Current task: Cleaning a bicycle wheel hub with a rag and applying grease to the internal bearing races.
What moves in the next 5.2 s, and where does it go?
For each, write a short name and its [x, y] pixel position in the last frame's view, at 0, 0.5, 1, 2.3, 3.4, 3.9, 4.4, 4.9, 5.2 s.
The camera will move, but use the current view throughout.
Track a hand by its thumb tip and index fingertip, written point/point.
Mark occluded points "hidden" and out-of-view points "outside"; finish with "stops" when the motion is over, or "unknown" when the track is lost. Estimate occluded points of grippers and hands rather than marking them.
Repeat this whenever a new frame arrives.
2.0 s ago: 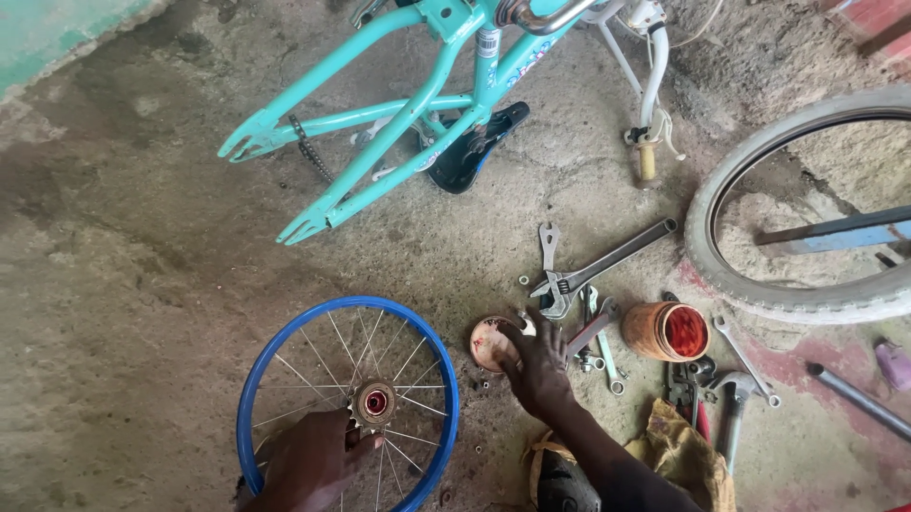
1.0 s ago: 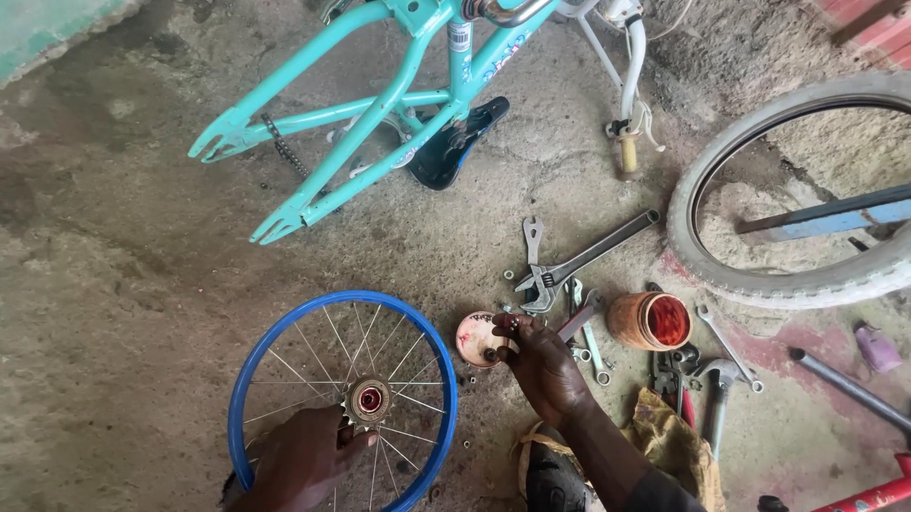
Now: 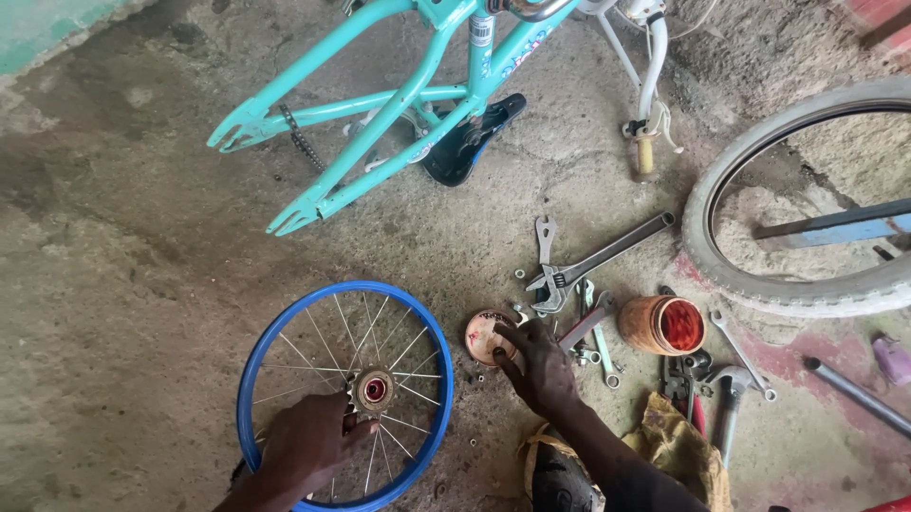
blue bicycle wheel: [347, 394] [345, 396] [343, 396] [346, 398] [349, 400] [350, 401] [351, 407] [356, 409] [363, 405]
left hand: [373, 427]/[344, 432] [372, 429]/[344, 434] [368, 429]/[341, 437] [372, 429]/[345, 437] [374, 430]/[347, 437] [373, 433]/[343, 443] [373, 437]/[345, 445] [379, 438]/[345, 445] [387, 439]/[351, 449]
right hand: [496, 353]/[502, 322] [507, 350]/[513, 320] [509, 355]/[509, 339] [517, 338]/[508, 325] [508, 352]/[508, 323] [506, 354]/[510, 325] [500, 363]/[510, 328] [413, 437]/[404, 383] [400, 457]/[393, 395]

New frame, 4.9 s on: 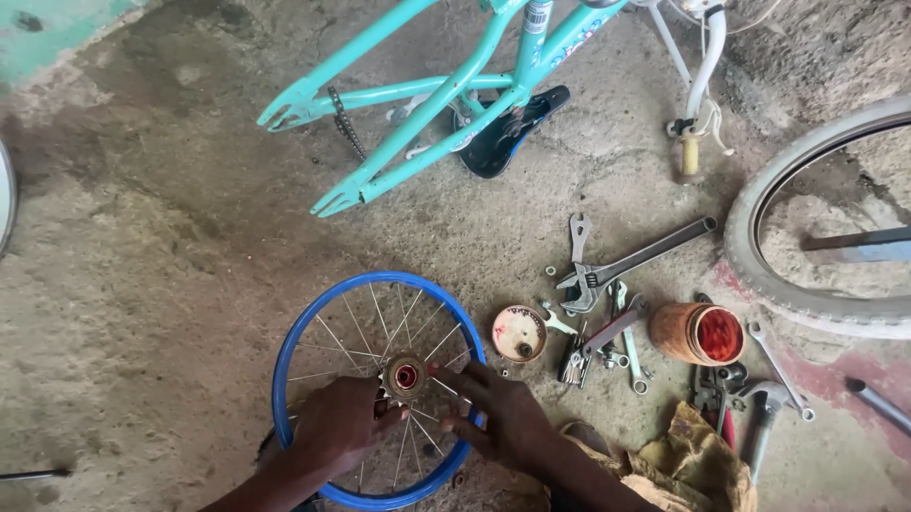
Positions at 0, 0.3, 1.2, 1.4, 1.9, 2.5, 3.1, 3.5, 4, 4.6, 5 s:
blue bicycle wheel: [382, 387] [389, 384] [393, 381] [393, 379] [393, 380] [397, 383] [396, 348] [391, 338] stops
left hand: [402, 417]/[369, 421] [411, 419]/[375, 425] [417, 414]/[376, 416] [419, 414]/[380, 417] [417, 414]/[380, 416] [419, 419]/[384, 420] [370, 321]/[365, 385] [367, 321]/[363, 375] [373, 321]/[370, 378] stops
right hand: [441, 420]/[434, 366] [427, 438]/[422, 377] [429, 422]/[428, 389] [424, 427]/[421, 379] [430, 411]/[415, 390] [422, 420]/[414, 375] [533, 396]/[521, 344] [455, 448]/[461, 344] [451, 418]/[456, 344] [463, 412]/[455, 358] [456, 415]/[459, 331]

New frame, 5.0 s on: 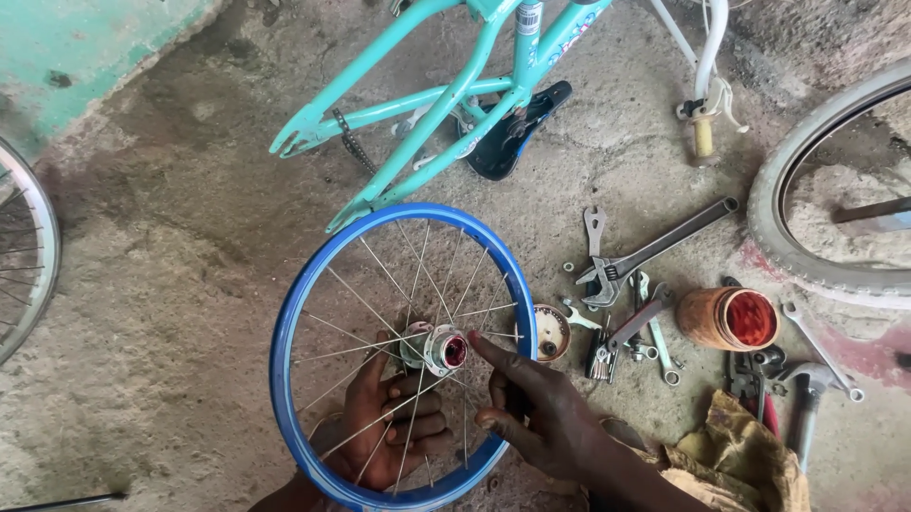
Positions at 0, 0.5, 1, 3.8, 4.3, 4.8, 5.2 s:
blue bicycle wheel: [407, 354] [411, 356] [387, 348] [412, 338] [384, 346] [384, 319] [374, 310]
dirty yellow rag: [736, 457] [736, 457] [736, 457] [736, 457] [736, 457] [720, 474] [667, 367]
left hand: [391, 342]/[389, 390] [390, 339]/[390, 395] [370, 336]/[376, 393] outside/[881, 395] [357, 351]/[351, 398] [393, 340]/[380, 368] [387, 342]/[363, 346]
right hand: [476, 420]/[472, 337] [470, 418]/[462, 359] [482, 435]/[448, 350] [466, 407]/[469, 340] [563, 395]/[565, 360] [732, 475]/[748, 475] [703, 382]/[702, 395]

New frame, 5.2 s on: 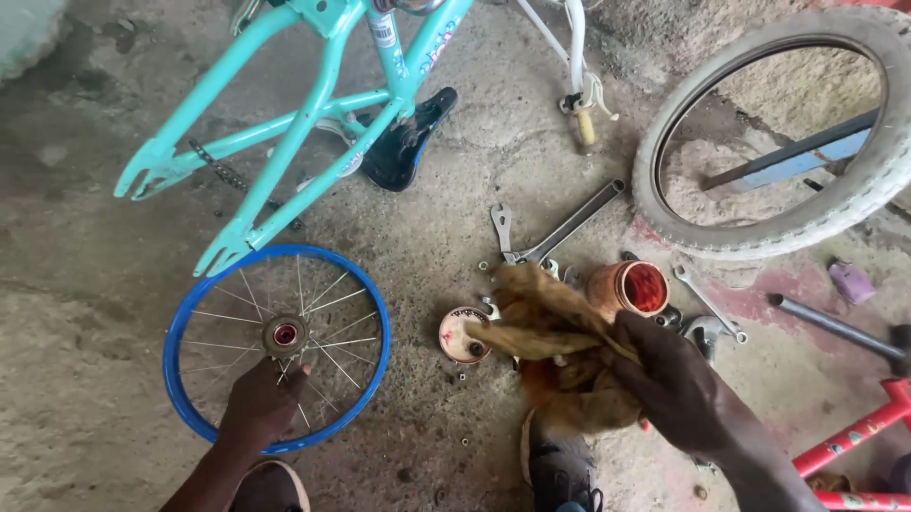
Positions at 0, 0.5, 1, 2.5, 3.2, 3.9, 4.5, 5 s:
dirty yellow rag: [567, 348] [349, 337] [354, 385] [646, 435] stops
round jar lid with ball bearings: [464, 336] [464, 336] [464, 336] [464, 336] [464, 336] [464, 336] [430, 336] [434, 348]
dark metal hub cone nut: [475, 348] [475, 348] [475, 348] [475, 348] [475, 348] [475, 348] [475, 348] [441, 360]
left hand: [305, 375]/[280, 385] [312, 328]/[341, 329] [343, 289]/[390, 292] [374, 366]/[366, 359] [387, 400]/[382, 396] [342, 382]/[342, 385] [357, 425]/[357, 435] [376, 428]/[374, 439]
right hand: [606, 354]/[608, 367] [331, 349]/[303, 336] [370, 373]/[354, 302] [525, 297]/[523, 297] [645, 369]/[696, 346] [551, 345]/[561, 329] [470, 316]/[468, 297] [453, 315]/[455, 314]

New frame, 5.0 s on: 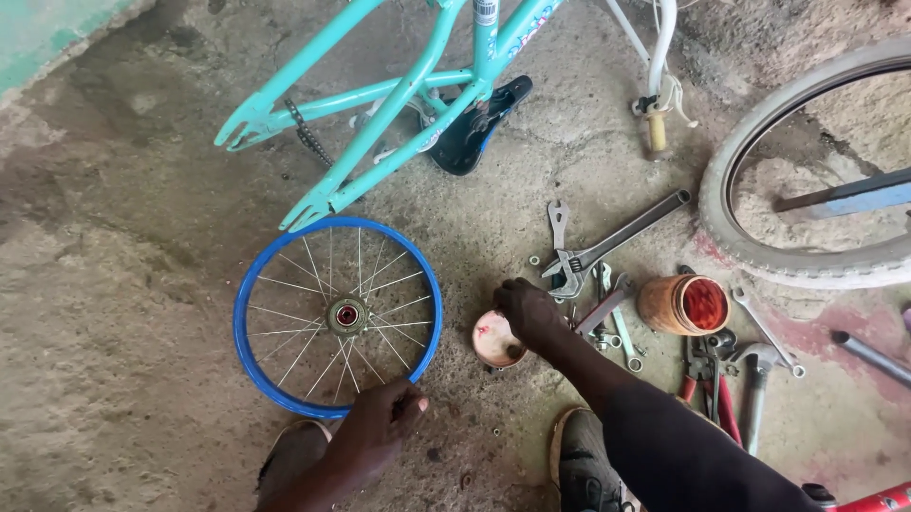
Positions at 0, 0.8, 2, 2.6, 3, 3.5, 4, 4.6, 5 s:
round jar lid with ball bearings: [500, 338] [438, 368] [456, 351] [502, 323] [494, 315] stops
dark metal hub cone nut: [512, 351] [442, 387] hidden hidden [459, 334] [463, 339] [465, 342] [463, 343] [463, 358]
left hand: [420, 406]/[417, 417] [426, 378]/[432, 368] [438, 366]/[445, 360] [439, 342]/[444, 338] [466, 341]/[474, 320] [466, 344]/[467, 329] [465, 348]/[458, 345] [448, 342]/[461, 326] [459, 356]/[468, 339]
right hand: [498, 309]/[499, 309] [551, 306]/[555, 277] [489, 348]/[495, 359] [527, 317]/[547, 318] [483, 329]/[476, 311] [482, 336]/[477, 323] [472, 356]/[471, 332] [469, 359]/[482, 339] [461, 366]/[473, 359]

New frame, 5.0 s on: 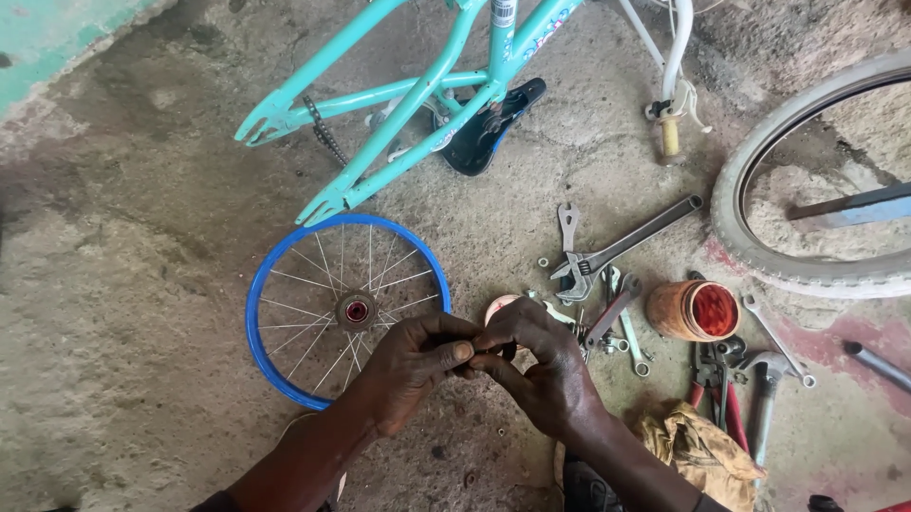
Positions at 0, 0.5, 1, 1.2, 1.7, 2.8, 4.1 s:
dirty yellow rag: [700, 451] [700, 451] [700, 451] [700, 451] [720, 449] [401, 373] [461, 342]
dark metal hub cone nut: [474, 350] [474, 351] [481, 368] [464, 361] [454, 345] [425, 347] [447, 381]
left hand: [468, 354]/[477, 337] [466, 358]/[471, 340] [473, 385]/[474, 362] [457, 372]/[466, 338] [442, 355]/[447, 335] [404, 355]/[417, 332] [431, 365]/[452, 361]
right hand: [470, 363]/[481, 356] [477, 367]/[486, 351] [546, 340]/[535, 348] [651, 379]/[667, 394] [720, 426]/[692, 408] [506, 349]/[505, 351] [471, 386]/[451, 376]

